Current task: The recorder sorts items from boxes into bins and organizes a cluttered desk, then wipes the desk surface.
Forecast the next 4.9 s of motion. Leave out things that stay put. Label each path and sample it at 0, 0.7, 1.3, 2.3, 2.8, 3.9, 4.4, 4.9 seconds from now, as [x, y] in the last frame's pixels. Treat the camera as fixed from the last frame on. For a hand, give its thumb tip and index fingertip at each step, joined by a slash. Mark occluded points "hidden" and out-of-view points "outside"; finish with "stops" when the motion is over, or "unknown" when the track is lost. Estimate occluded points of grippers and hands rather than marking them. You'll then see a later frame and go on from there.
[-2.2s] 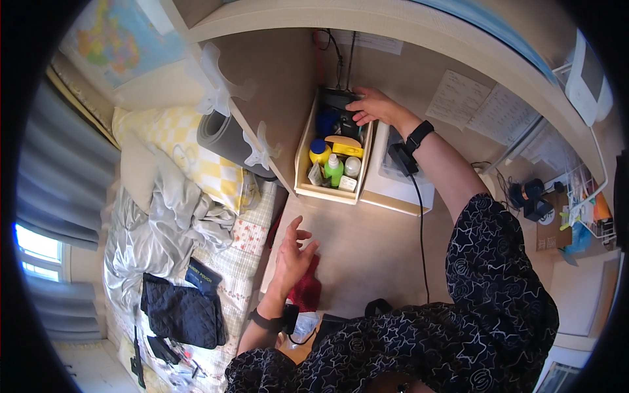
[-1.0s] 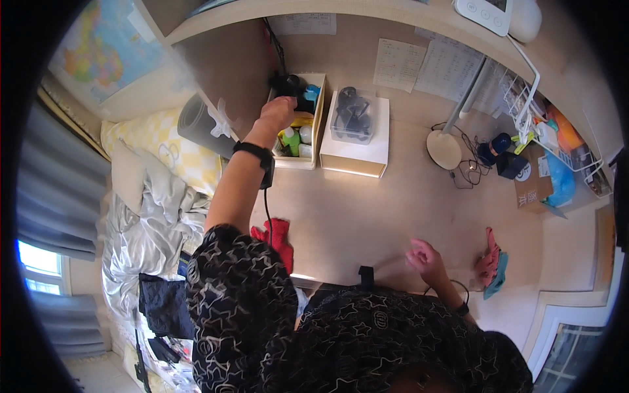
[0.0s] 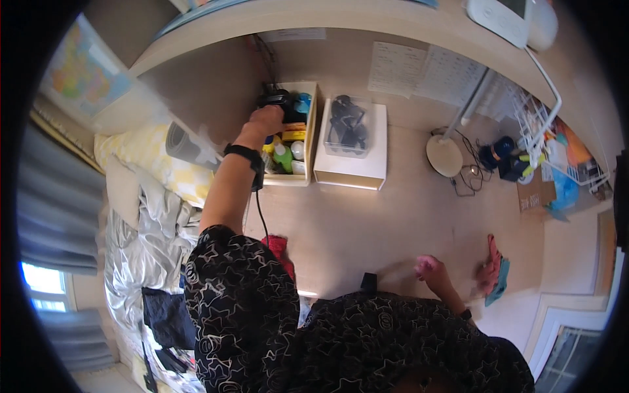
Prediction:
black power strip with plugs: [276, 99] [276, 99] [287, 113] [284, 82] [278, 81] [270, 94] [276, 92] [279, 96]
left hand: [283, 124]/[281, 120] [254, 237]/[245, 224] [279, 121]/[278, 101] [277, 74]/[273, 69] [276, 82]/[273, 74] [263, 92]/[255, 82] [267, 94]/[264, 80] [294, 134]/[297, 128]
right hand: [418, 267]/[418, 260] [489, 263]/[501, 259] stops

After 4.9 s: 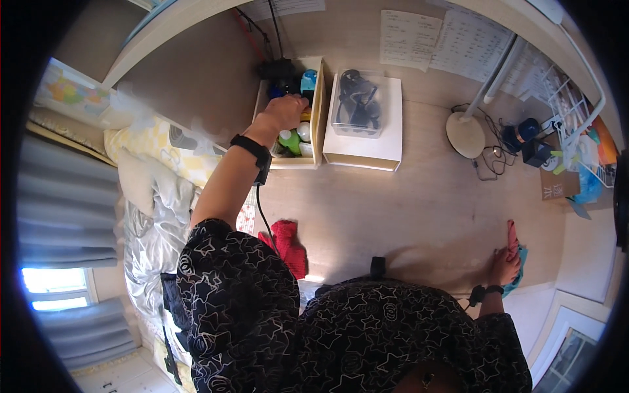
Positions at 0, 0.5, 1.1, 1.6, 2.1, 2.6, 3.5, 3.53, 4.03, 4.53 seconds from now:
red cloth: [288, 249] [288, 249] [288, 249] [288, 249] [288, 249] [271, 230] [367, 322] [360, 323] [344, 300] [379, 281]
pink and teal cloth: [515, 257] [515, 257] [513, 258] [472, 205] [411, 108] [509, 228] [386, 246] [372, 250] [493, 275] [546, 269]
left hand: [302, 114]/[304, 107] [294, 109]/[302, 97] [299, 110]/[304, 98] [280, 152]/[278, 130] [301, 281]/[294, 270] [285, 234]/[267, 231] [362, 330]/[361, 321] [357, 332]/[354, 323] [347, 302]/[341, 298] [381, 290]/[371, 281]
right hand: [507, 249]/[519, 253] [507, 249]/[519, 253] [506, 250]/[517, 254] [444, 212]/[458, 196] [409, 120]/[409, 112] [496, 241]/[498, 231] [366, 265]/[359, 255] [358, 270]/[350, 261] [472, 282]/[480, 273] [539, 262]/[544, 262]

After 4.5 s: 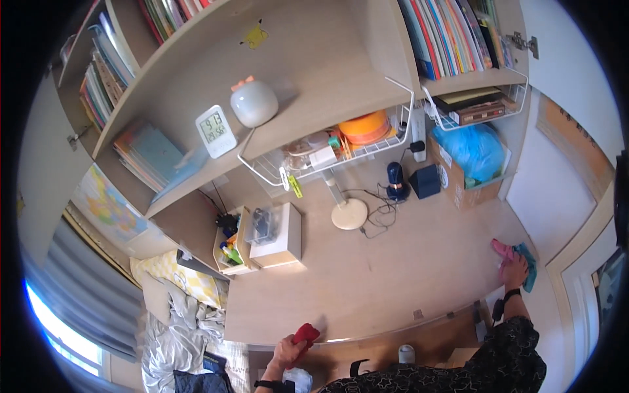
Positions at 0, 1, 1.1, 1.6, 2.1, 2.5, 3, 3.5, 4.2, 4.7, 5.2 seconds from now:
red cloth: [305, 337] [289, 326] stops
pink and teal cloth: [517, 261] [439, 290] [439, 290] [439, 290] [439, 290] [439, 290] [439, 290] [439, 290] [439, 290] [439, 290] [449, 292]
round white night light: [255, 102] [255, 102] [255, 102] [262, 102] [322, 75] [366, 65] [370, 66] [376, 56] stops
white digital clock: [216, 132] [216, 132] [216, 132] [216, 132] [225, 128] [233, 126] [238, 127] [174, 110] [385, 78] [394, 79] [403, 80]
left hand: [305, 342]/[302, 340] [268, 311]/[257, 296] [249, 291]/[241, 278] [197, 153]/[198, 148] [227, 128]/[213, 131] [229, 132]/[232, 132] [232, 134]/[233, 133] [172, 118]/[172, 119] [380, 81]/[375, 80] [395, 83]/[390, 84] [401, 95]/[395, 89]
right hand: [506, 263]/[514, 257] [337, 190]/[334, 160] [289, 142]/[288, 112] [235, 104]/[251, 73] [301, 76]/[307, 56] [348, 63]/[354, 43] [353, 62]/[357, 37] [393, 97]/[378, 55] [467, 247]/[462, 215] [464, 269]/[460, 252] [456, 306]/[460, 290]

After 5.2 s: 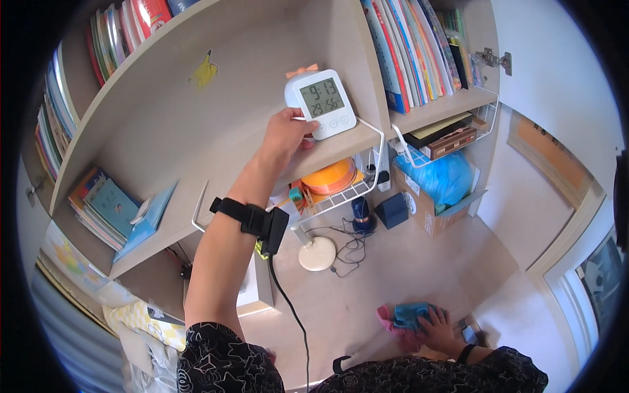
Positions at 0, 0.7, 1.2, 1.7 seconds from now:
pink and teal cloth: [410, 321] [395, 310] [493, 241] [378, 326]
left hand: [317, 124]/[312, 117] [317, 320]/[313, 301] [267, 369]/[256, 363] [267, 368]/[254, 353]
right hand: [419, 335]/[421, 318] [406, 323]/[404, 310] [489, 255]/[494, 246] [380, 350]/[384, 345]

